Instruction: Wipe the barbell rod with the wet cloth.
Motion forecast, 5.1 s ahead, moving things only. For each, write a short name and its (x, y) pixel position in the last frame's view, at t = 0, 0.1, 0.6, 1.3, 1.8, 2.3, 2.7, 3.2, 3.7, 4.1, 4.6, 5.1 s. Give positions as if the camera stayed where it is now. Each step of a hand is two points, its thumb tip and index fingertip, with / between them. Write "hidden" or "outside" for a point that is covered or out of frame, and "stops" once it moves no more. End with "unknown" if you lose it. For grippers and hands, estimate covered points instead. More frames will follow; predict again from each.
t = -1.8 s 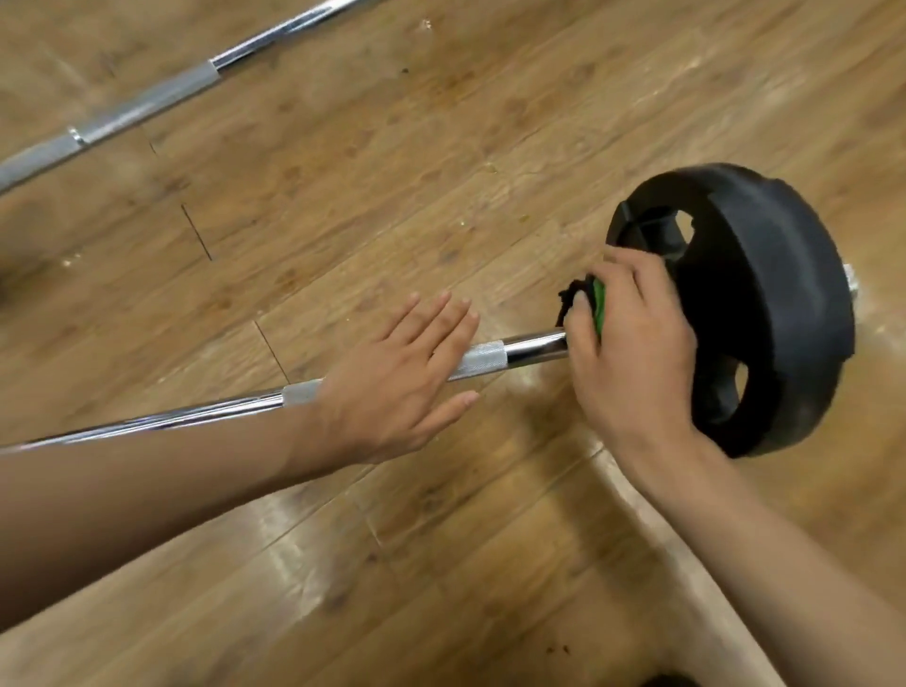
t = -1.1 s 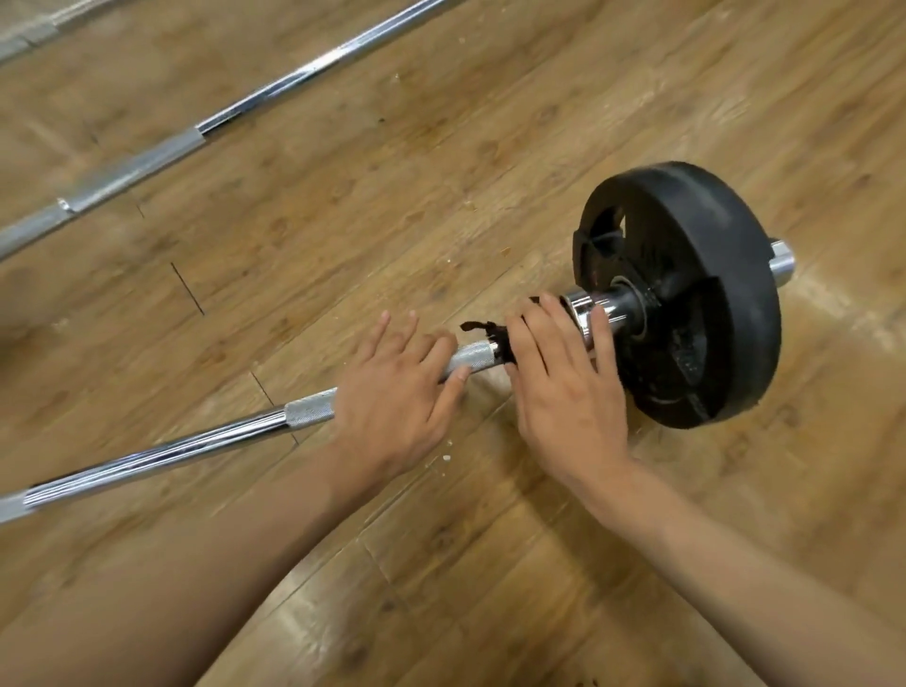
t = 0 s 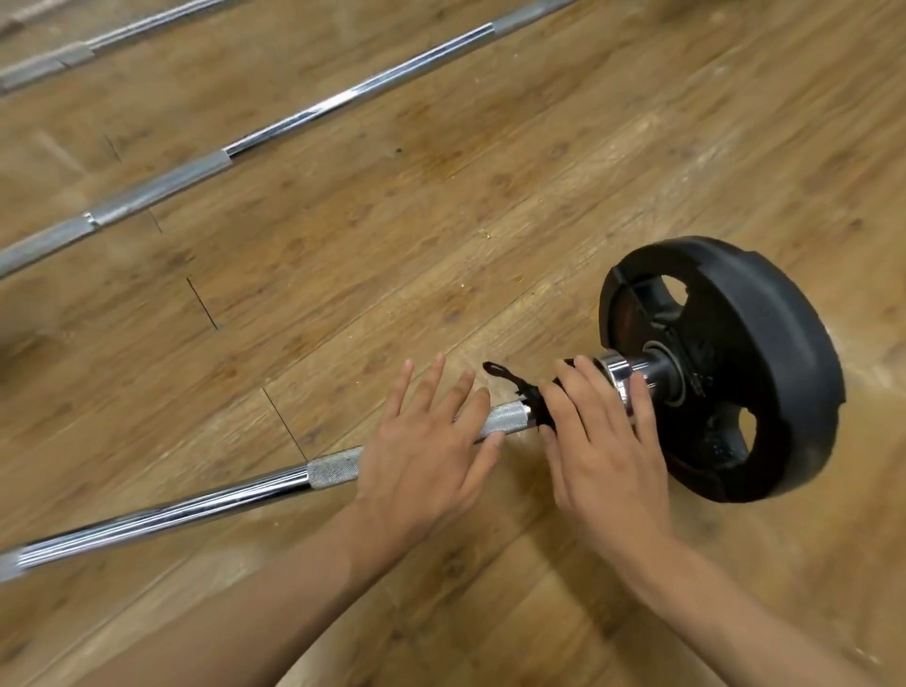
black and green cloth: (538, 399) (530, 382) (500, 308) (509, 268) (567, 325) (596, 359) (583, 385) (614, 411) (589, 356) (551, 283) (521, 223) (522, 230)
chrome barbell with black plate: (460, 429) (459, 414) (427, 343) (432, 304) (463, 359) (496, 423) (513, 452) (509, 463) (491, 396) (464, 315) (453, 258) (448, 277)
left hand: (496, 426)/(471, 392) (489, 410)/(467, 385) (465, 327)/(451, 326) (452, 298)/(431, 314) (471, 359)/(454, 341) (512, 420)/(498, 376) (520, 450)/(504, 400) (524, 463)/(508, 407) (517, 394)/(482, 331) (487, 306)/(461, 272) (467, 246)/(456, 230) (475, 272)/(463, 257)
right hand: (554, 417)/(555, 381) (539, 380)/(541, 367) (511, 296)/(517, 289) (512, 252)/(524, 249) (573, 339)/(590, 297) (589, 359)/(607, 347) (598, 372)/(603, 352) (631, 436)/(632, 389) (591, 351)/(597, 312) (554, 296)/(573, 250) (527, 210)/(539, 179) (525, 219)/(530, 216)

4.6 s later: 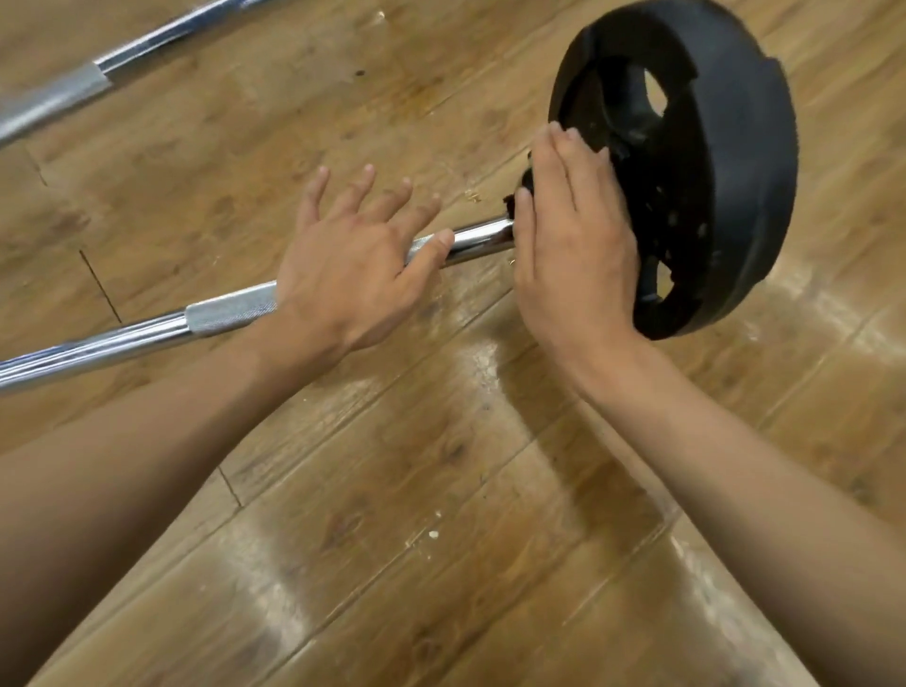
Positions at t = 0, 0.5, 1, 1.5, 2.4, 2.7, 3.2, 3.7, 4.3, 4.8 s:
black and green cloth: (524, 195) (526, 207) (587, 330) (658, 497) (689, 567) (845, 674) outside (803, 332) (830, 324) hidden
chrome barbell with black plate: (422, 252) (415, 282) (447, 419) (509, 604) outside (577, 626) (573, 592) (753, 454) outside outside
left hand: (444, 229)/(431, 197) (456, 270)/(440, 238) (522, 433)/(475, 332) (551, 650)/(536, 490) outside/(595, 591) outside/(553, 509) outside/(849, 121) outside/(879, 179) outside outside/(810, 120)
right hand: (534, 178)/(554, 125) (532, 191)/(538, 184) (589, 346)/(590, 307) (667, 533)/(657, 470) (683, 589)/(678, 548) (867, 677)/(794, 561) outside (814, 337)/(772, 286) (829, 379)/(796, 330) (756, 239)/(723, 224)

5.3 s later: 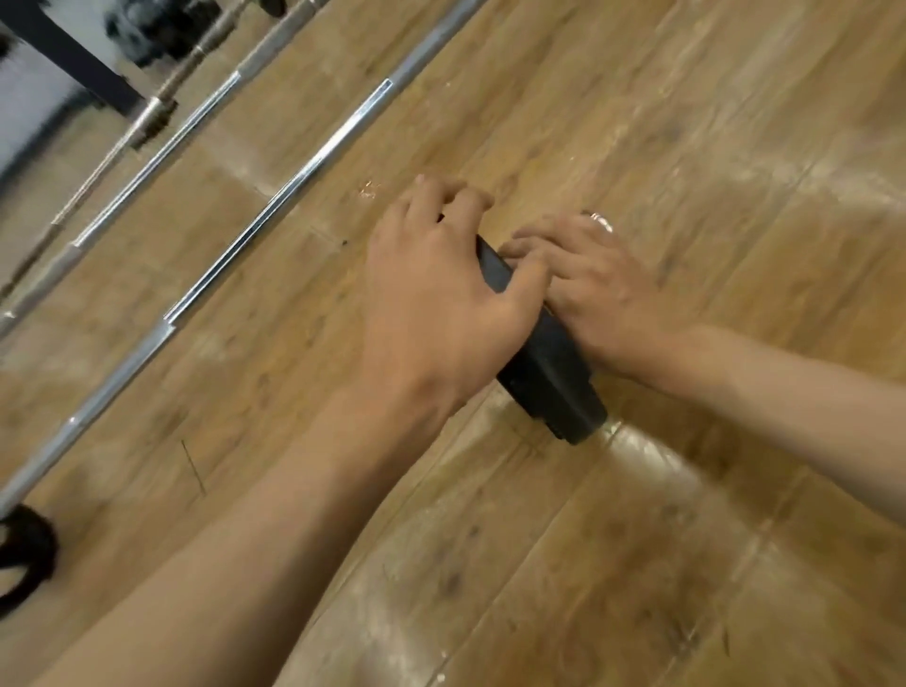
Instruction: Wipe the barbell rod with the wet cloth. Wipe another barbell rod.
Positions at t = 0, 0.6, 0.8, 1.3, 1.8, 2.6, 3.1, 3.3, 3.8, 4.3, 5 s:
chrome barbell with black plate: (517, 368) (349, 430) (565, 445) outside outside hidden hidden hidden hidden hidden hidden
left hand: (533, 243)/(500, 211) (583, 281)/(550, 222) (583, 316)/(551, 186) (786, 579)/(743, 398) outside unknown
right hand: (525, 263)/(520, 245) (543, 297)/(532, 277) (603, 313)/(594, 300) (756, 486)/(727, 446) outside/(855, 562) unknown

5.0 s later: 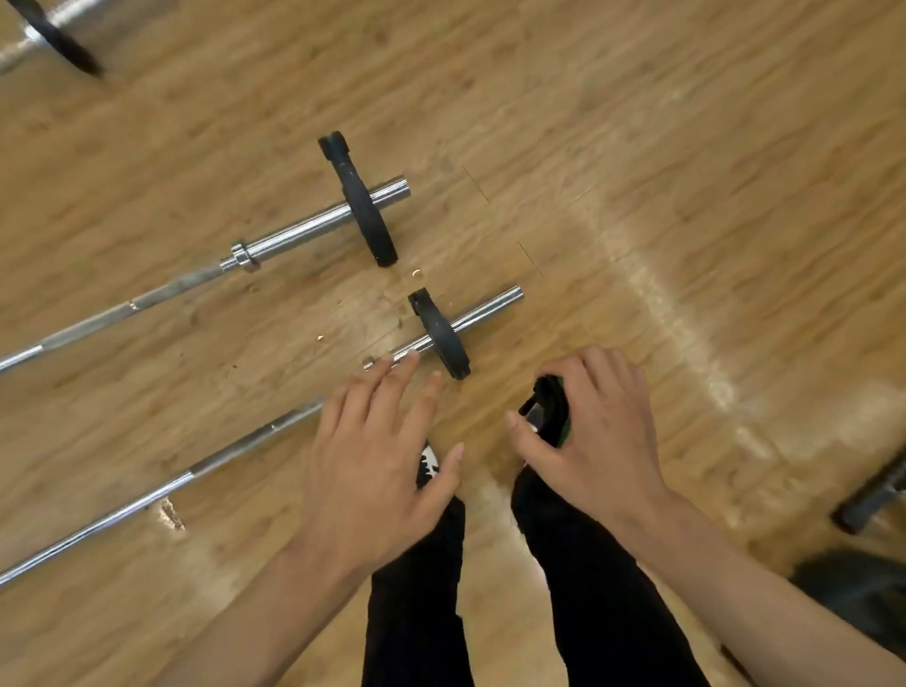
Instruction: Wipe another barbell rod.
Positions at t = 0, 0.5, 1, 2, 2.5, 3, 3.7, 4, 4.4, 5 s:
black and green cloth: (548, 409) (518, 346) (470, 322) (489, 297) (484, 284) (463, 286) (464, 284) (463, 291) (462, 301) (474, 302)
left hand: (454, 435)/(426, 377) (491, 356)/(466, 340) (466, 336)/(443, 308) (466, 325)/(442, 293) (458, 307)/(433, 274) (454, 298)/(427, 272) (455, 296)/(426, 271) (459, 308)/(433, 282) (463, 321)/(443, 300) (470, 336)/(452, 313)
right hand: (511, 409)/(539, 383) (502, 350)/(514, 335) (468, 322)/(469, 308) (487, 299)/(488, 283) (477, 290)/(473, 275) (462, 285)/(462, 270) (464, 282)/(461, 267) (438, 303)/(433, 290) (465, 302)/(463, 294) (456, 327)/(451, 316)

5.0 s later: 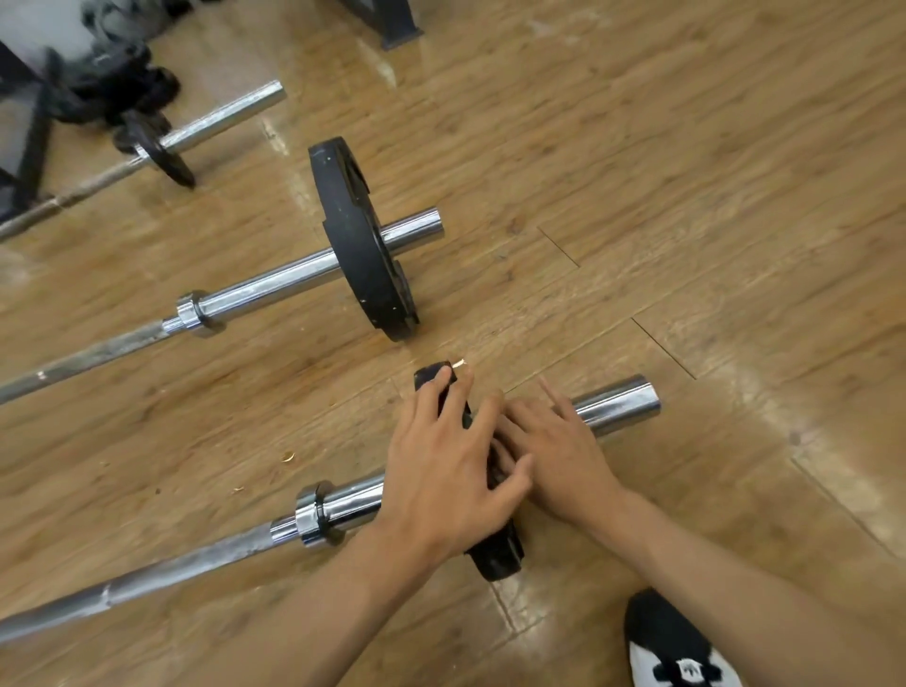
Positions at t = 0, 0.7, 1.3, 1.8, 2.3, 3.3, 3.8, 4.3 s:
black and green cloth: (545, 395) (576, 400) (548, 397) (500, 413) (509, 406) (529, 391) (527, 389) (557, 372)
left hand: (523, 452)/(488, 401) (520, 422)/(493, 385) (510, 401)/(485, 375) (501, 391)/(487, 360) (494, 380)/(483, 353) (491, 373)/(481, 346) (496, 387)/(469, 368) (496, 387)/(466, 362)
right hand: (501, 441)/(494, 419) (575, 391)/(576, 385) (541, 394)/(549, 389) (500, 415)/(496, 398) (483, 425)/(479, 401) (527, 390)/(525, 376) (528, 385)/(522, 363) (552, 364)/(553, 346)

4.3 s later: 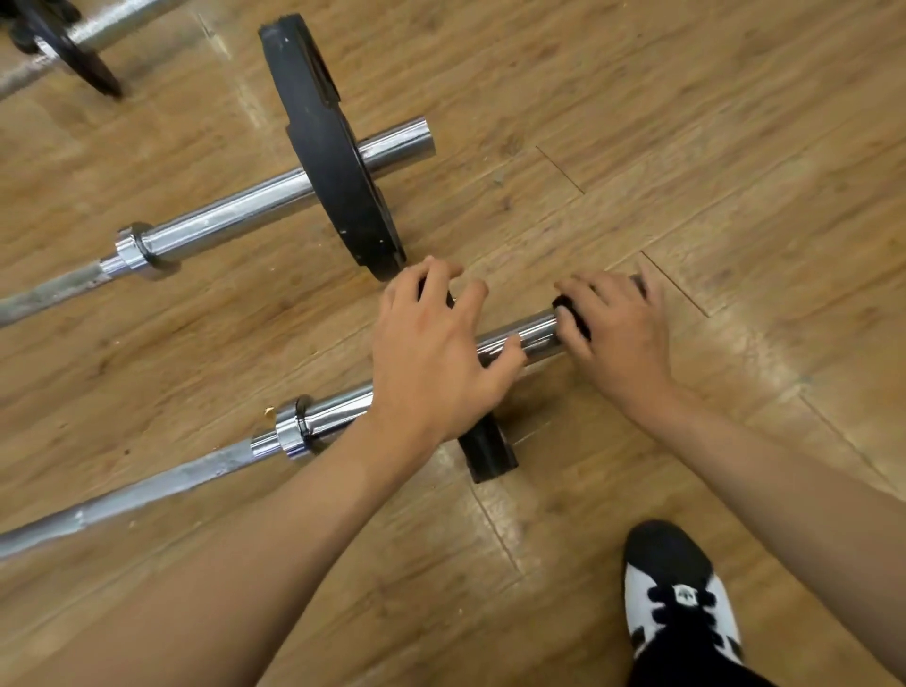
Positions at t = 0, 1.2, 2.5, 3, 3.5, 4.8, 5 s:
black and green cloth: (569, 313) (548, 313) (494, 323) (493, 331) (557, 310) (563, 302) (539, 319)
left hand: (509, 332)/(471, 304) (505, 330)/(469, 306) (504, 323)/(465, 306) (508, 318)/(464, 300) (512, 319)/(470, 303) (509, 307)/(473, 300) (504, 308)/(468, 301)
right hand: (564, 304)/(565, 284) (548, 328)/(542, 297) (484, 350)/(478, 313) (494, 337)/(493, 307) (552, 301)/(556, 278) (559, 295)/(562, 275) (537, 312)/(533, 287)

